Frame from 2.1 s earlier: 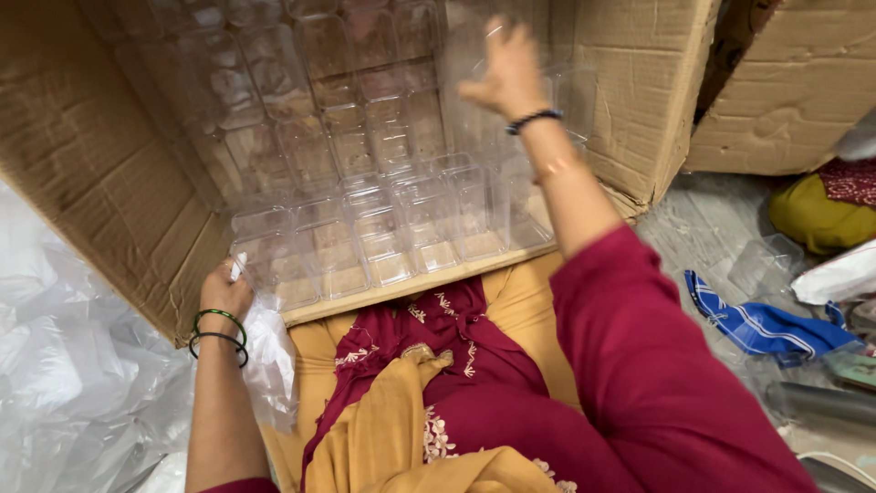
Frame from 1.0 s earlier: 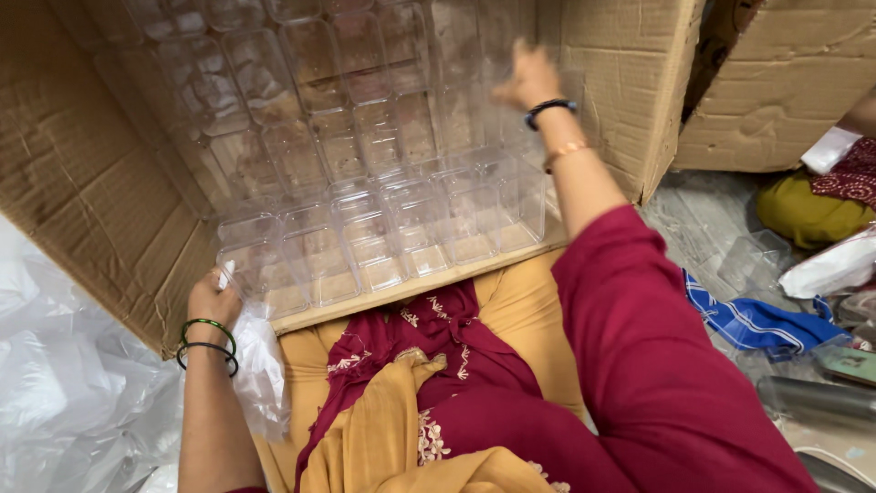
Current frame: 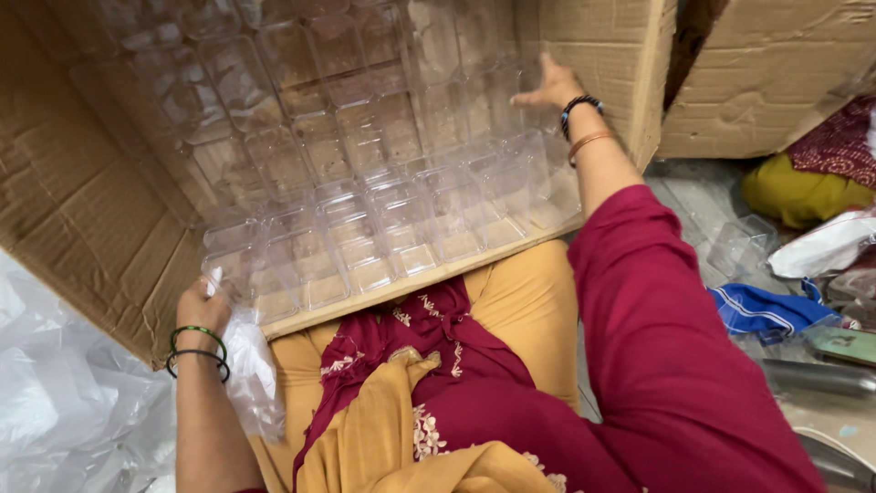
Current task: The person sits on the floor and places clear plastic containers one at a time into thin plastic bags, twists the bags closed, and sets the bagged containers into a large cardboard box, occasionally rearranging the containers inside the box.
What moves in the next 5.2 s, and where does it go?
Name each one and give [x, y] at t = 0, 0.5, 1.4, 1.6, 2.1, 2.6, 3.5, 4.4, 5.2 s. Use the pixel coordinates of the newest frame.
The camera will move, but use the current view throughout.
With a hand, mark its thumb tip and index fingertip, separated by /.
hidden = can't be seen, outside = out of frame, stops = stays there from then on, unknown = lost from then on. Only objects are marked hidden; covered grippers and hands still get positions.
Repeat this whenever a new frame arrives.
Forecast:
bunch of thin plastic bags: [252, 367] [247, 372] [407, 393] [396, 415] [414, 420] [418, 402] [449, 375] [472, 308] [329, 436]
clear plastic container: [527, 93] [538, 203] [500, 221] [500, 221] [500, 221] [500, 221] [500, 221] [501, 226] [277, 382]
thin plastic bag: hidden hidden hidden [426, 365] [394, 392] [433, 345] [413, 366] [497, 242] [272, 388]
left hand: [226, 278]/[226, 280] [182, 281]/[186, 271] [397, 306]/[390, 299] [400, 312]/[388, 305] [410, 317]/[412, 314] [429, 318]/[432, 319] [466, 287]/[463, 306] [449, 185]/[460, 193] [257, 397]/[282, 376]
right hand: [502, 95]/[545, 30] [496, 229]/[540, 164] [439, 304]/[434, 290] [440, 295]/[436, 287] [451, 298]/[443, 296] [469, 289]/[463, 305] [506, 286]/[499, 285] [526, 192]/[529, 202] [302, 365]/[305, 364]

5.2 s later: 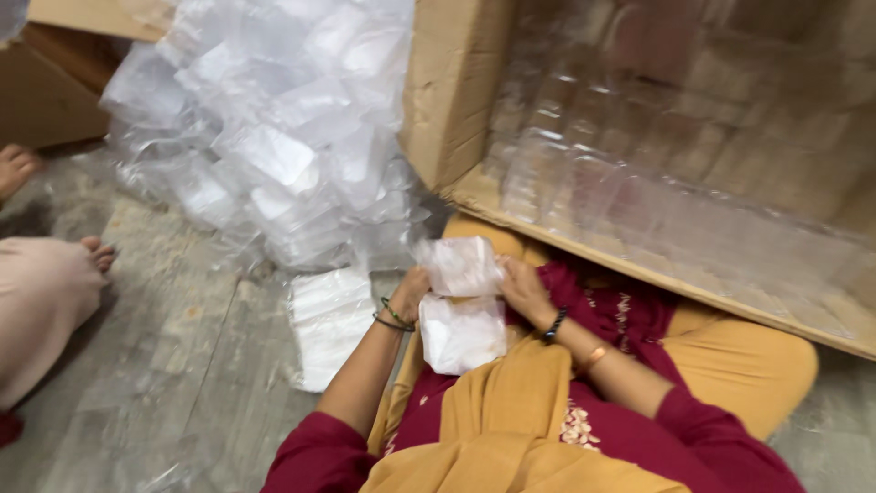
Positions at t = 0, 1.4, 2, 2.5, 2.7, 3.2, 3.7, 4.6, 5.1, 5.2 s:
bunch of thin plastic bags: [461, 333] [494, 261] [500, 293] [484, 256] [497, 248] [461, 325] [369, 346] [447, 286] [473, 276] [478, 284]
clear plastic container: [531, 175] [531, 175] [531, 175] [532, 175] [536, 171] [480, 250] [411, 262] [272, 121] stops
thin plastic bag: hidden hidden hidden [528, 205] [530, 189] [477, 259] [404, 265] [272, 128] stops
left hand: [443, 262]/[463, 264] [491, 211]/[488, 211] [503, 221]/[498, 249] [516, 135]/[519, 135] [526, 123]/[525, 138] [455, 226]/[465, 232] [363, 249]/[379, 242] [448, 210]/[440, 179] [477, 215]/[471, 229] [484, 219]/[478, 230]
right hand: [494, 264]/[492, 266] [514, 226]/[510, 215] [541, 223]/[535, 230] [572, 169]/[575, 159] [568, 150]/[572, 156] [505, 249]/[504, 243] [450, 251]/[455, 249] [475, 204]/[474, 197] [517, 215]/[510, 210] [518, 223]/[508, 213]

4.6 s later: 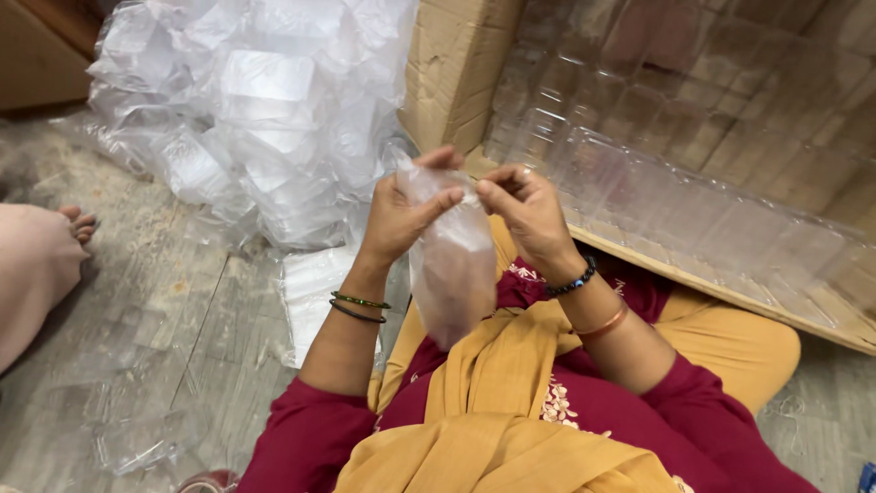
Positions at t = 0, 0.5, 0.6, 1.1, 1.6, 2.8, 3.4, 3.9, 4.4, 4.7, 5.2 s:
bunch of thin plastic bags: [449, 263] [475, 254] [481, 262] [487, 280] [488, 286] [528, 240] [452, 315] [445, 313] [391, 345] [403, 287] [449, 270]
clear plastic container: [582, 167] [582, 167] [582, 167] [582, 167] [582, 167] [576, 161] [463, 227] [514, 255] [422, 266] [378, 205] [384, 207]
thin plastic bag: hidden hidden hidden hidden hidden [552, 143] [445, 219] [527, 254] [419, 262] [382, 204] [388, 208]
left hand: [454, 185]/[447, 153] [482, 192]/[475, 206] [489, 196]/[482, 207] [507, 208]/[498, 226] [511, 215]/[502, 231] [570, 151]/[579, 129] [454, 211]/[463, 209] [485, 219]/[485, 234] [397, 241]/[409, 243] [355, 199]/[353, 218] [424, 188]/[435, 168]
right hand: [481, 181]/[479, 174] [523, 193]/[515, 188] [523, 201]/[513, 191] [529, 217]/[528, 216] [534, 228]/[528, 227] [616, 152]/[616, 165] [519, 223]/[515, 232] [504, 247]/[508, 233] [453, 235]/[458, 219] [465, 244]/[464, 221] [456, 229]/[451, 210]

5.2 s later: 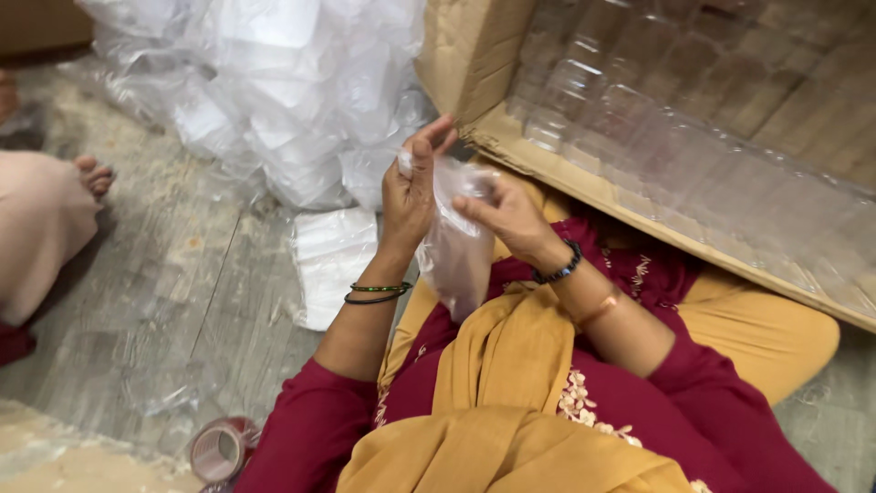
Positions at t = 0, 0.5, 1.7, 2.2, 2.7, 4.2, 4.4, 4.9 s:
bunch of thin plastic bags: [456, 244] [513, 248] [580, 238] [462, 291] [371, 248] [523, 256] [527, 261] [526, 264]
clear plastic container: hidden hidden [680, 168] [507, 245] [370, 153] hidden hidden hidden
thin plastic bag: hidden hidden [656, 179] [508, 252] [374, 155] hidden hidden hidden
left hand: [431, 155]/[445, 131] [530, 178]/[505, 191] [650, 120]/[653, 121] [474, 223]/[486, 218] [336, 144]/[347, 156] [549, 195]/[553, 194] [553, 204]/[551, 206] [556, 193]/[541, 215]
right hand: [465, 200]/[462, 177] [560, 187]/[557, 184] [722, 151]/[710, 162] [520, 214]/[509, 219] [466, 205]/[469, 197] [585, 195]/[577, 191] [579, 208]/[572, 205] [581, 214]/[573, 215]

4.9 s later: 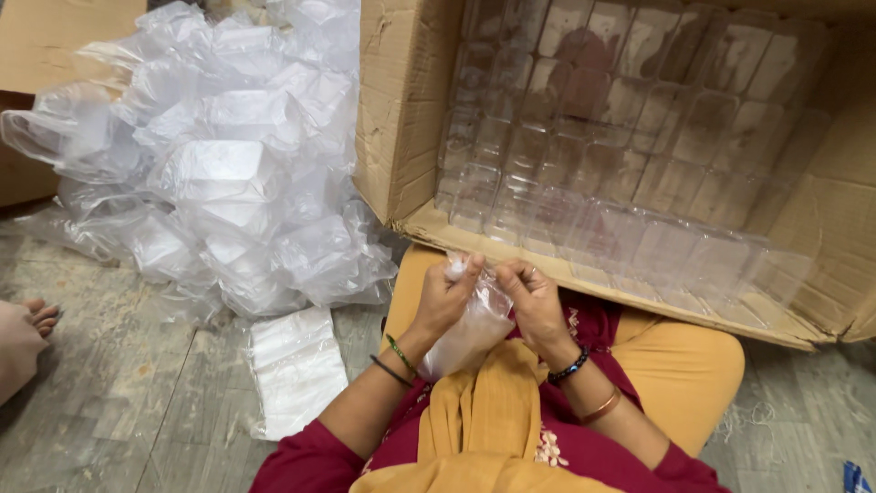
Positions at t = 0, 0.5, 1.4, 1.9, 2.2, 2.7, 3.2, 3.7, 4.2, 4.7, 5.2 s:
bunch of thin plastic bags: [469, 326] [478, 333] [534, 295] [450, 330] [403, 374] [328, 356] [304, 367] [281, 349] [304, 317] [307, 261] [319, 210]
pile of bagged containers: [219, 164] [219, 164] [219, 164] [219, 164] [219, 164] [219, 164] [219, 164] [168, 149] [200, 139] [225, 111] [258, 79]
clear plastic container: [219, 168] [219, 168] [219, 168] [219, 168] [219, 168] [219, 168] [219, 168] [219, 168] [215, 137] [212, 81] hidden
thin plastic bag: [219, 175] [219, 175] [219, 175] [219, 175] [219, 175] [219, 175] [219, 175] [219, 175] [215, 142] [211, 84] hidden
clear plastic container: hidden hidden [588, 246] [466, 264] [405, 300] [332, 257] [326, 239] [331, 240] [327, 205] [322, 140] [323, 86]
thin plastic bag: hidden hidden [574, 261] [462, 275] [401, 303] [340, 259] [331, 248] [334, 248] [330, 217] [323, 151] [324, 97]
left hand: [481, 259]/[474, 280] [492, 263]/[492, 288] [583, 216]/[587, 211] [435, 252]/[454, 245] [391, 292]/[412, 290] [292, 257]/[309, 266] [245, 292]/[237, 307] [225, 263]/[213, 283] [248, 245]/[249, 247] [257, 184]/[254, 201] [274, 132]/[263, 166]
right hand: [507, 274]/[501, 277] [525, 266]/[521, 272] [631, 234]/[637, 226] [511, 259]/[499, 266] [433, 281]/[441, 292] [390, 271]/[391, 251] [364, 275]/[385, 284] [351, 249]/[363, 268] [357, 214]/[350, 236] [344, 152]/[338, 176] [337, 100]/[366, 139]

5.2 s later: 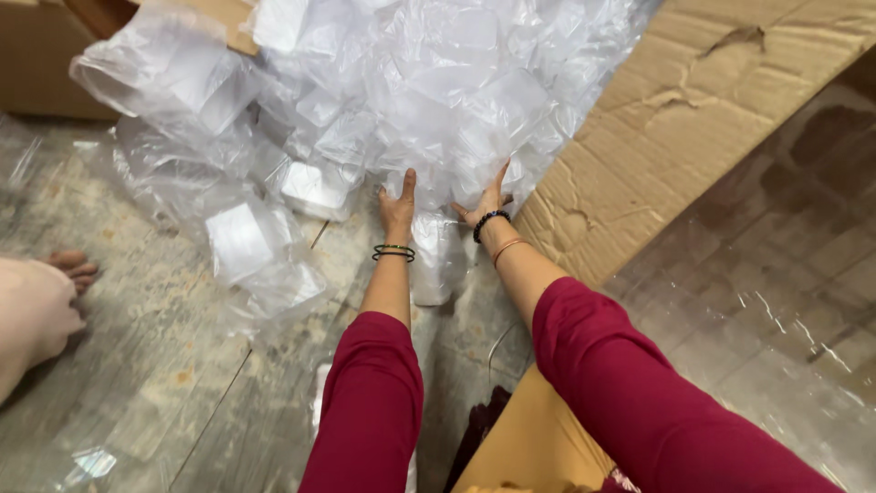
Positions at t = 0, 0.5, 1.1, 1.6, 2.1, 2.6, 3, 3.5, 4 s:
bunch of thin plastic bags: [433, 257] [434, 318] outside outside outside outside outside outside outside
pile of bagged containers: [431, 89] [399, 107] stops
clear plastic container: hidden hidden hidden hidden hidden hidden outside outside [531, 459]
thin plastic bag: hidden hidden hidden hidden hidden outside outside outside [522, 469]
left hand: [418, 155]/[377, 175] [382, 240]/[383, 232] [611, 465]/[616, 415] outside outside outside outside [763, 459]/[769, 458] [516, 430]/[524, 423]
right hand: [515, 143]/[511, 185] [410, 228]/[391, 229] outside/[597, 457] outside outside outside outside [841, 475]/[819, 472] [568, 422]/[568, 422]

